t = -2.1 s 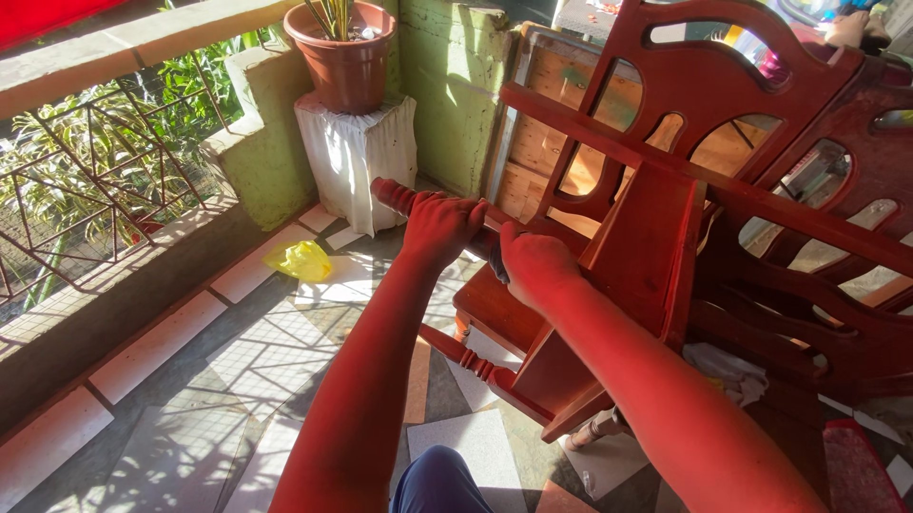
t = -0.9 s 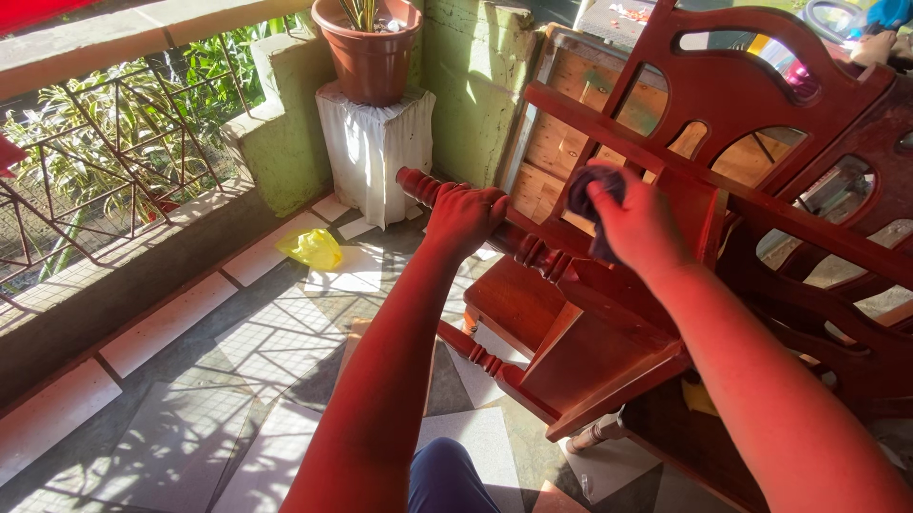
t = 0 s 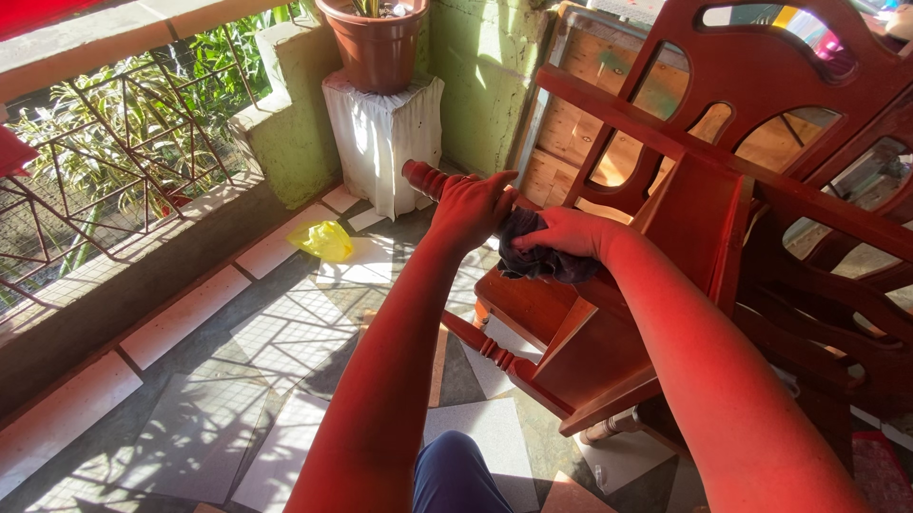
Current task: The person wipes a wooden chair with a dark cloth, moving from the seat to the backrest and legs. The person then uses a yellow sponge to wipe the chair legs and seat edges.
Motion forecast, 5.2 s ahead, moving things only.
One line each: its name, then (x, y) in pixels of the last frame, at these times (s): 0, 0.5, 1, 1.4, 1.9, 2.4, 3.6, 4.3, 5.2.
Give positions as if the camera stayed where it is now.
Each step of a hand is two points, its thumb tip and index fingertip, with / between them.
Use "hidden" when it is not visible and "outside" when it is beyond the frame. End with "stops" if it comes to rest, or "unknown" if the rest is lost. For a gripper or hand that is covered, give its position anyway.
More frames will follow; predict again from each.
dark cloth: (536, 252) (622, 233) (555, 255) (657, 288) (597, 265) (637, 284) (613, 291) (647, 219) (644, 268)
left hand: (512, 194)/(513, 175) (513, 192)/(514, 178) (513, 189)/(514, 183) (512, 186)/(514, 186) (582, 216)/(570, 225) (584, 213)/(568, 222) (580, 218)/(571, 220) (579, 215)/(577, 208) (585, 216)/(582, 175)
right hand: (516, 244)/(512, 245) (618, 211)/(597, 202) (558, 284)/(569, 229) (653, 325)/(659, 265) (601, 305)/(610, 236) (636, 331)/(629, 275) (626, 324)/(617, 236) (633, 246)/(645, 188) (596, 294)/(591, 255)

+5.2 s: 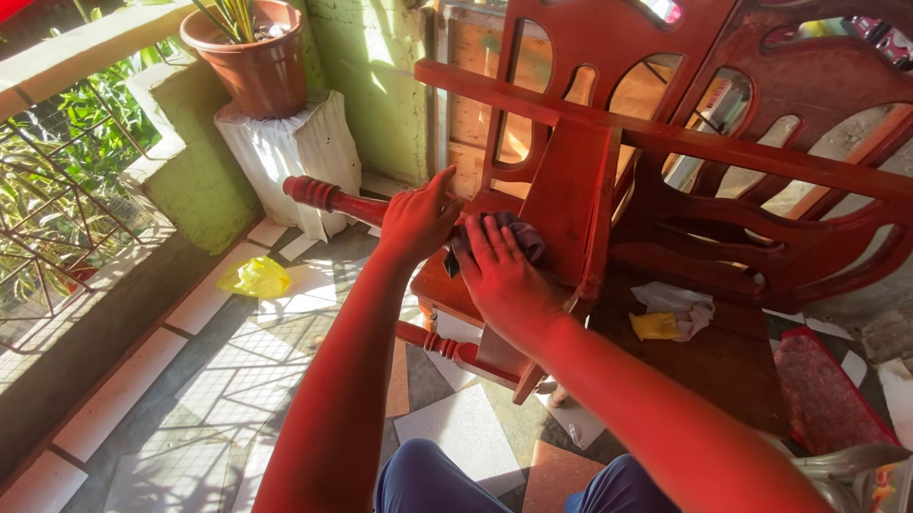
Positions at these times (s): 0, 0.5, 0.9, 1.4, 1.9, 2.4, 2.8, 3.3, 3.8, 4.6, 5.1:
dark cloth: (511, 238) (567, 266) (568, 245) (560, 299) (509, 254) (403, 239) (386, 251) (333, 187) (409, 233) (348, 220) (398, 240)
left hand: (458, 202)/(449, 165) (452, 202)/(454, 177) (453, 200)/(454, 178) (450, 205)/(457, 176) (474, 239)/(471, 200) (396, 253)/(379, 211) (433, 249)/(433, 220) (336, 178)/(322, 158) (410, 217)/(394, 217) (321, 202)/(321, 177) (387, 222)/(399, 209)
right hand: (475, 271)/(462, 236) (582, 277)/(561, 247) (575, 260)/(565, 233) (553, 313)/(544, 283) (520, 231)/(518, 211) (457, 264)/(458, 201) (471, 284)/(455, 225) stops

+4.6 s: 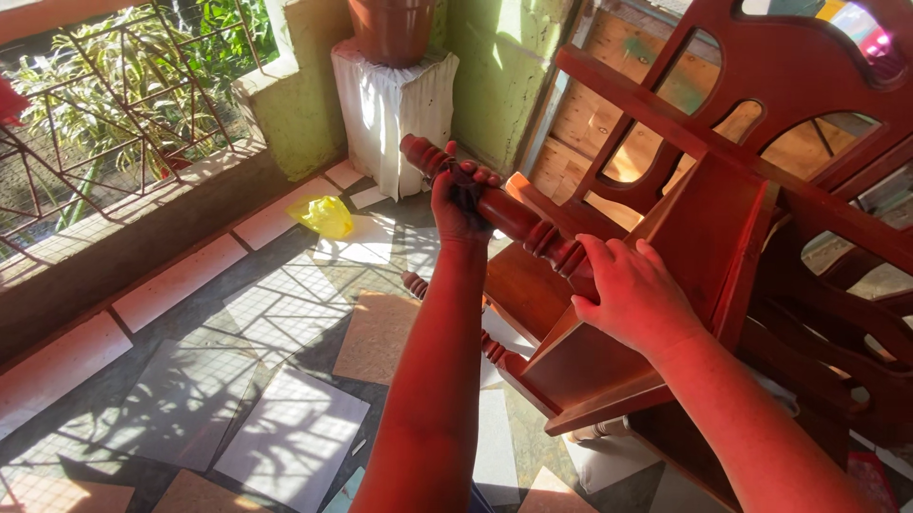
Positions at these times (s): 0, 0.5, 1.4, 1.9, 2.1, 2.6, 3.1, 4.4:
dark cloth: (464, 195) (516, 233) (795, 323) (888, 378) (895, 361) (850, 339) (833, 320) (842, 322)
yellow sponge-like packet in clear plastic: (737, 399) (737, 399) (737, 399) (737, 399) (741, 392) (733, 392) (766, 394) (899, 373)
left hand: (444, 170)/(450, 142) (513, 212)/(525, 200) (800, 357)/(827, 263) (882, 376)/(888, 333) outside/(908, 321) (874, 344)/(839, 317) (851, 328)/(850, 298) (844, 333)/(876, 302)
right hand: (577, 300)/(583, 235) (583, 302)/(592, 234) (856, 393)/(861, 346) (720, 408)/(728, 395) (699, 402)/(729, 392) (682, 406)/(713, 395) (727, 393)/(737, 384) (844, 360)/(843, 337)

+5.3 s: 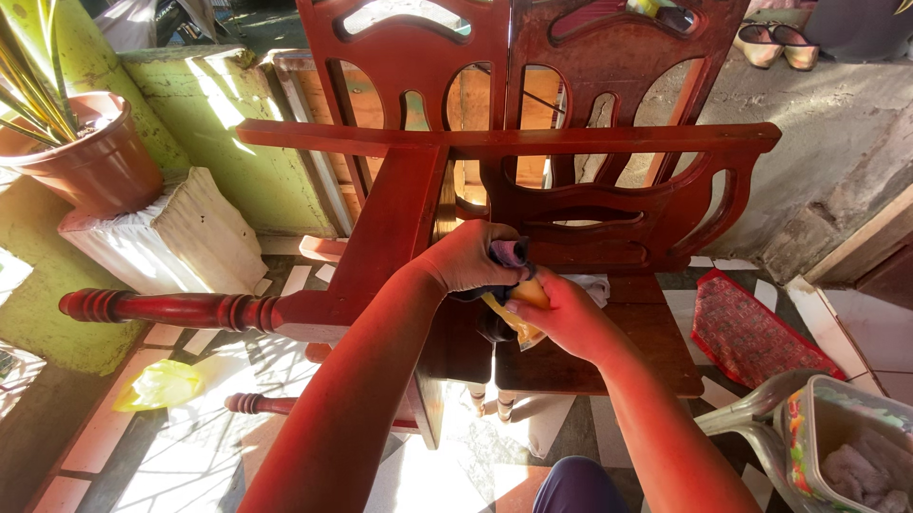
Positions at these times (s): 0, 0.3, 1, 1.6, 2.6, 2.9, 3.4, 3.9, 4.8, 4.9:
dark cloth: (502, 274) (492, 252) (493, 243) (500, 254) (280, 288) (242, 403) (321, 401) (356, 390) (326, 403) (289, 401)
yellow sponge-like packet in clear plastic: (524, 304) (526, 292) (525, 285) (580, 324) hidden hidden (581, 340) (581, 340) (581, 340) hidden
left hand: (523, 280)/(518, 263) (513, 258)/(510, 246) (521, 247)/(515, 234) (491, 225)/(501, 213) (285, 287)/(255, 249) (217, 404)/(225, 384) (323, 400)/(314, 380) (362, 400)/(351, 377) (327, 402)/(324, 394) (304, 394)/(298, 389)
right hand: (508, 307)/(508, 290) (527, 302)/(529, 285) (529, 298)/(525, 279) (579, 303)/(588, 294) (336, 317)/(287, 252) (280, 339)/(285, 273) (268, 328)/(278, 302) (243, 339)/(218, 307) (350, 433)/(324, 401) (361, 442)/(337, 404)

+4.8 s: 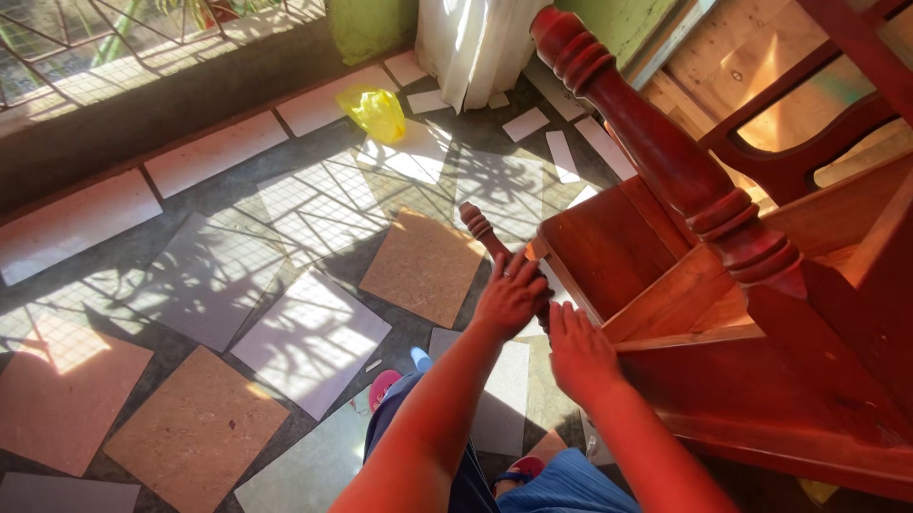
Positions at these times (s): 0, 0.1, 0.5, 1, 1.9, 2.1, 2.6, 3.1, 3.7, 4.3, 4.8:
dark cloth: (539, 296) (511, 263) (517, 244) (500, 248) (469, 214) (479, 214) (465, 217) (479, 210) (515, 271) (506, 235) (466, 216)
left hand: (544, 299)/(541, 286) (531, 272)/(524, 260) (523, 262)/(512, 217) (461, 257)/(484, 254) (475, 271)/(510, 270) (475, 273)/(509, 268) (469, 269)/(500, 260) (472, 265)/(494, 275) (459, 252)/(477, 260) (455, 251)/(463, 257) (453, 252)/(481, 251)
right hand: (555, 350)/(558, 303) (548, 360)/(555, 311) (526, 308)/(542, 268) (506, 274)/(494, 245) (468, 228)/(471, 211) (483, 208)/(490, 203) (468, 234)/(461, 198) (471, 226)/(483, 205) (510, 291)/(527, 243) (501, 230)/(512, 232) (463, 227)/(478, 208)

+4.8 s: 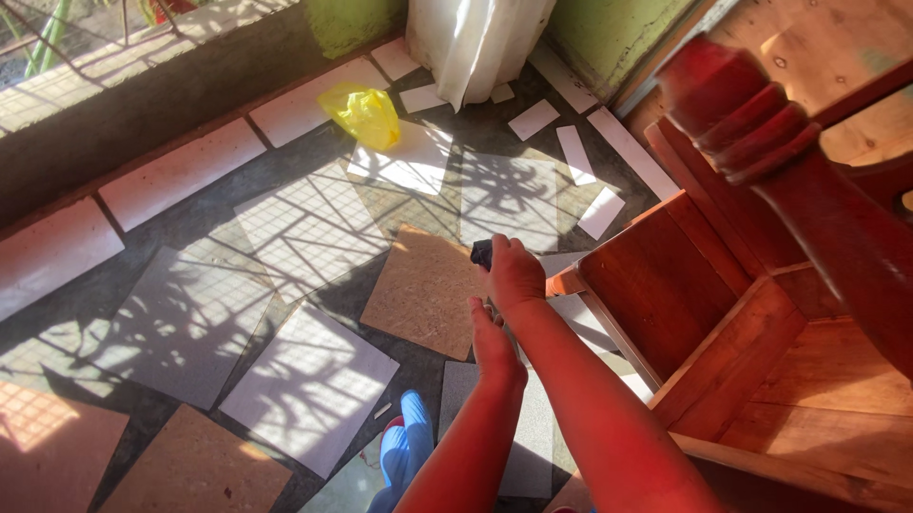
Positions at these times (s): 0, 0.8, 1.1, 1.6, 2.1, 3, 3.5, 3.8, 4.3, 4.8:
dark cloth: (484, 255) (518, 302) (562, 357) (561, 349) (569, 351) (626, 387) (633, 389) (631, 407) (559, 377) (555, 359)
left hand: (471, 300)/(500, 292) (462, 283)/(480, 285) (511, 313)/(535, 272) (508, 311)/(534, 273) (508, 313)/(529, 276) (537, 333)/(561, 300) (541, 332)/(566, 297) (541, 332)/(565, 297) (533, 359)/(531, 347) (552, 367)/(551, 343)
right hand: (480, 268)/(497, 246) (527, 319)/(541, 276) (559, 380)/(588, 322) (578, 372)/(585, 327) (571, 369)/(581, 348) (589, 410)/(601, 361) (588, 380)/(596, 334) (607, 437)/(596, 396) (572, 403)/(586, 338) outside/(691, 476)

